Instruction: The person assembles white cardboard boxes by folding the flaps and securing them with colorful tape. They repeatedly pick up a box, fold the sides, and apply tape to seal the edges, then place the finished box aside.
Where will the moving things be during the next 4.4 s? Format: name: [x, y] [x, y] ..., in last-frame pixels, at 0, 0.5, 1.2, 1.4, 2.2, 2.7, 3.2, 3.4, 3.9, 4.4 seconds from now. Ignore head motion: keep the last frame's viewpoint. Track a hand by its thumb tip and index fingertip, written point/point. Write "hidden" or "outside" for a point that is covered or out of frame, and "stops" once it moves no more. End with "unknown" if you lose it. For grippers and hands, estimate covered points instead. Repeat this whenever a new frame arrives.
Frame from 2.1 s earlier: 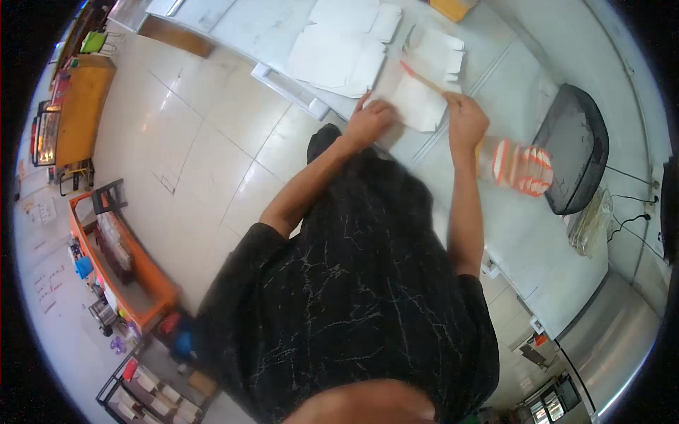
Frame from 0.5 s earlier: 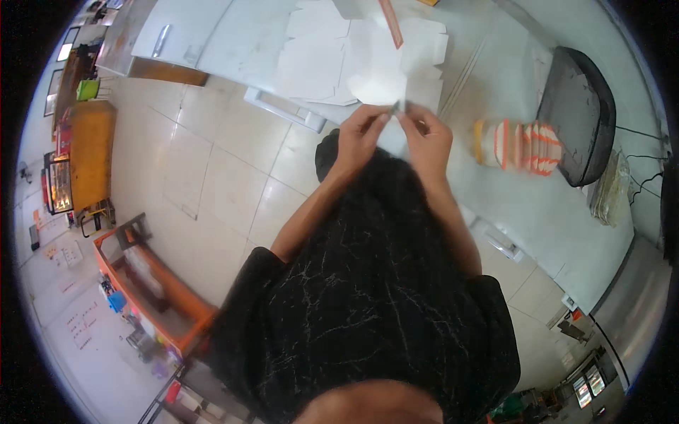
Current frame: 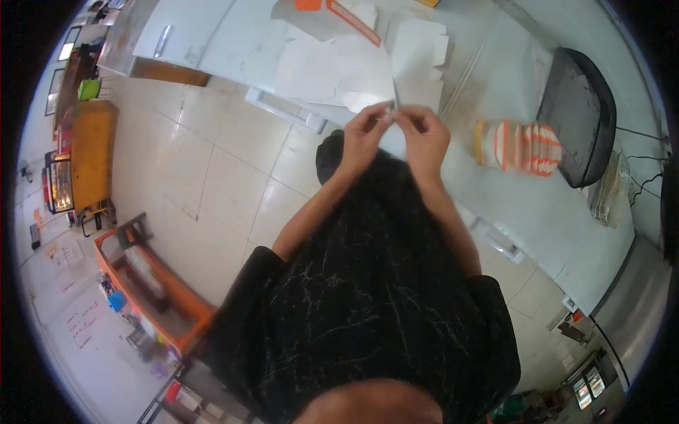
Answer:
white cardboard food box with orange and green print: [355, 51] [371, 65] [360, 111] [356, 106] [343, 121] [342, 124] [343, 125] [342, 131] [337, 129] [309, 113]
small metal stapler: [410, 119] [417, 86] hidden hidden [405, 114] [402, 117] [396, 119] hidden hidden hidden
left hand: [389, 118]/[389, 104] [400, 135]/[408, 128] [376, 102]/[381, 102] [375, 99]/[385, 103] [377, 115]/[373, 101] [360, 122]/[355, 104] [359, 120]/[354, 103] [363, 120]/[359, 104] [363, 123]/[359, 114] [345, 126]/[339, 120]
right hand: [397, 114]/[402, 108] [411, 94]/[412, 80] [408, 122]/[403, 106] [403, 117]/[399, 104] [394, 104]/[396, 97] [390, 106]/[394, 102] [388, 108]/[391, 104] [386, 111]/[384, 104] [376, 114]/[371, 103] [343, 126]/[353, 100]

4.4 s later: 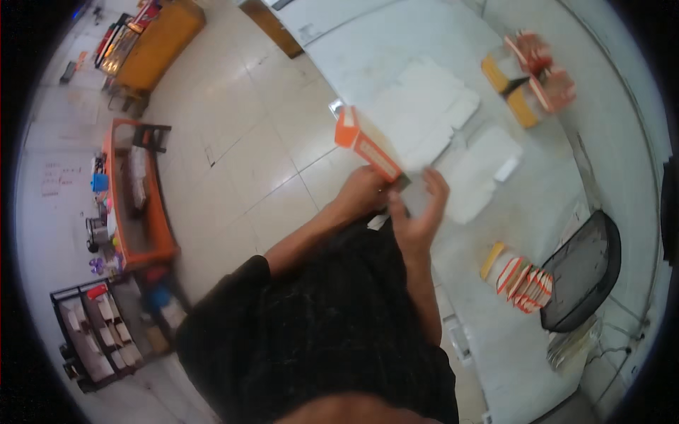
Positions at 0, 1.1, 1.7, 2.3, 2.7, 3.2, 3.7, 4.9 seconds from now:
white cardboard food box with orange and green print: [377, 157] [321, 164] [302, 158] [303, 148] [306, 144] [328, 120] [337, 137] [343, 115]
small metal stapler: hidden hidden [328, 167] [323, 164] [335, 178] [348, 193] [366, 186] [354, 182]
left hand: [399, 186]/[396, 178] [334, 152]/[341, 146] [325, 156]/[328, 146] [318, 153]/[324, 141] [316, 166]/[328, 150] [322, 172]/[331, 172] [312, 181]/[323, 186] [335, 168]/[345, 163]
right hand: [400, 191]/[421, 175] [350, 163]/[356, 159] [321, 154]/[325, 145] [319, 156]/[319, 148] [324, 163]/[322, 151] [389, 175]/[384, 162] [366, 168]/[373, 173] [349, 170]/[355, 169]

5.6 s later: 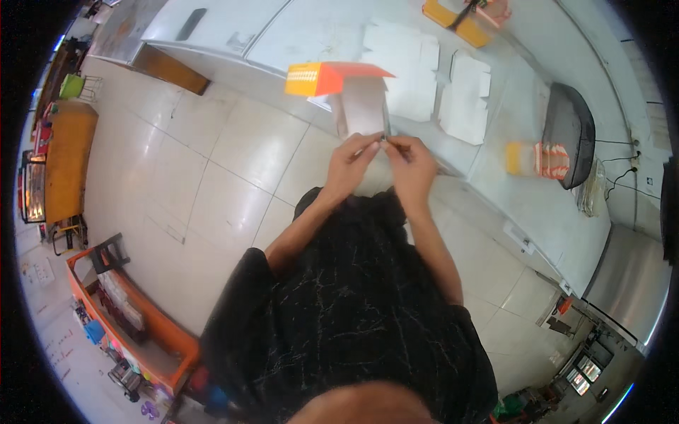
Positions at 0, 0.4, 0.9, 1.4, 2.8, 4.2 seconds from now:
white cardboard food box with orange and green print: [352, 95] [351, 94] [377, 141] [371, 132] [359, 153] [365, 173]
left hand: [377, 148]/[381, 135] [367, 140]/[369, 133] [364, 170]/[364, 159] [374, 151]/[372, 145] [372, 153]/[374, 147] [372, 137]/[375, 126]
right hand: [386, 145]/[390, 138] [386, 141]/[392, 132] [409, 122]/[407, 122] [394, 138]/[394, 132] [378, 148]/[382, 148] [390, 138]/[388, 127]

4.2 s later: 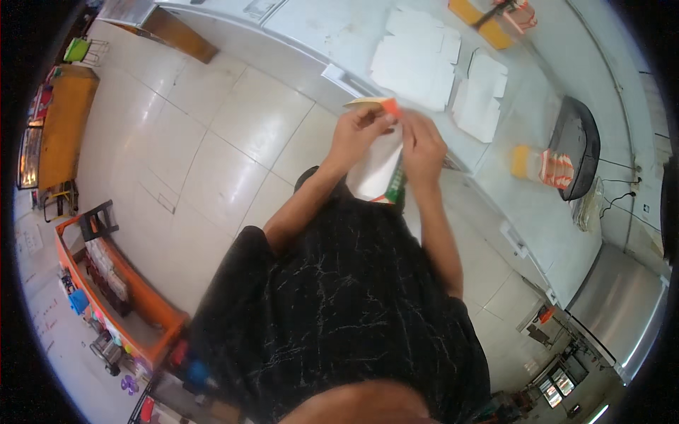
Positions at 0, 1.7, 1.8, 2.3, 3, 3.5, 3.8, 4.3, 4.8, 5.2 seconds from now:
white cardboard food box with orange and green print: [377, 154] [363, 107] [412, 113] [419, 161] [428, 160] [471, 157] [493, 148] [511, 188] [529, 173] [544, 172]
left hand: [389, 119]/[392, 108] [391, 123]/[394, 115] [396, 143]/[402, 138] [389, 174]/[392, 180] [433, 109]/[432, 100] [447, 129]/[444, 132] [462, 126]/[461, 137] [516, 141]/[517, 133] [503, 151]/[521, 140] [507, 168]/[528, 150]
right hand: [408, 122]/[407, 110] [436, 128]/[419, 117] [461, 129]/[437, 114] [449, 123]/[443, 122] [455, 131]/[448, 132] [495, 155]/[480, 156] [494, 159]/[483, 152] [512, 190]/[511, 184] [544, 182]/[543, 177] [552, 184]/[554, 184]

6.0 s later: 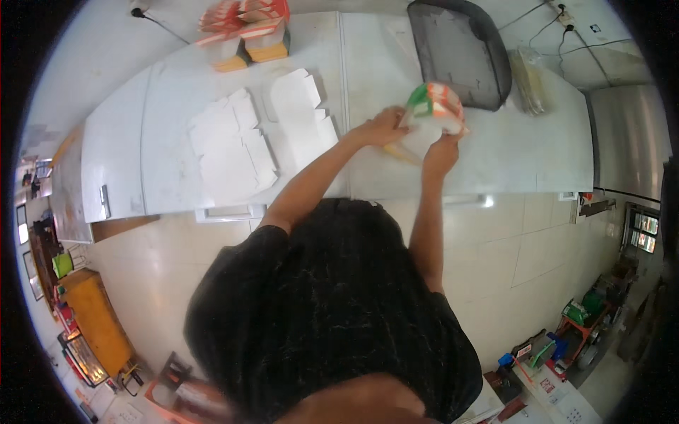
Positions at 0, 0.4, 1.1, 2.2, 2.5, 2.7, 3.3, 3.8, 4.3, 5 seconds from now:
white cardboard food box with orange and green print: [430, 119] [423, 122] [409, 135] stops
white cardboard food box with orange and green print: [300, 117] [300, 117] [300, 117] [300, 123] [296, 121] [292, 120] [305, 149] [316, 151] [288, 172] [280, 181]
small metal stapler: hidden hidden [365, 173] [349, 153] [349, 160] [349, 166] [348, 185] [354, 193] [368, 192] [363, 199]
left hand: [410, 128]/[399, 108] [401, 130]/[397, 113] [324, 171]/[317, 146] [321, 172]/[319, 153] [316, 165]/[314, 154] [312, 159]/[311, 148] [329, 202]/[329, 192] [335, 207]/[332, 204] [349, 203]/[346, 194] [346, 208]/[343, 197]
right hand: [442, 132]/[446, 131] [426, 137]/[431, 128] [357, 175]/[366, 168] [341, 151]/[348, 150] [342, 139]/[346, 147] [334, 131]/[337, 140] [344, 166]/[338, 169] [353, 176]/[345, 179] [358, 193]/[356, 188] [358, 203]/[352, 198]

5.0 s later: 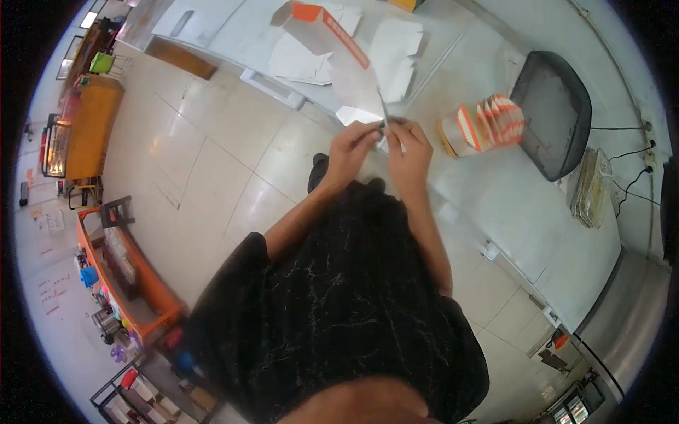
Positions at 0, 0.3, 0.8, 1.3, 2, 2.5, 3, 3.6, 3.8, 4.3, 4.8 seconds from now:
white cardboard food box with orange and green print: [344, 61] [340, 62] [337, 70] [353, 115] [347, 128] [341, 125] [334, 142] [331, 127] [329, 129] [333, 106] [335, 137]
small metal stapler: [397, 134] [401, 139] hidden hidden [404, 145] [392, 142] [391, 139] [390, 137] [385, 138] [383, 133] [380, 128]
left hand: [375, 137]/[379, 126] [373, 135]/[378, 123] [367, 128]/[370, 120] [371, 131]/[380, 128] [364, 129]/[366, 122] [363, 135]/[370, 131] [354, 149]/[348, 131] [373, 141]/[368, 125] [376, 140]/[370, 123] [363, 147]/[365, 139] [331, 112]/[336, 104]
right hand: [389, 133]/[388, 125] [385, 130]/[387, 121] [374, 142]/[379, 123] [397, 130]/[393, 108] [395, 138]/[399, 140] [384, 135]/[382, 138] [380, 134]/[381, 132] [377, 127]/[378, 125] [372, 127]/[372, 125] [348, 128]/[350, 97] [367, 116]/[367, 109]

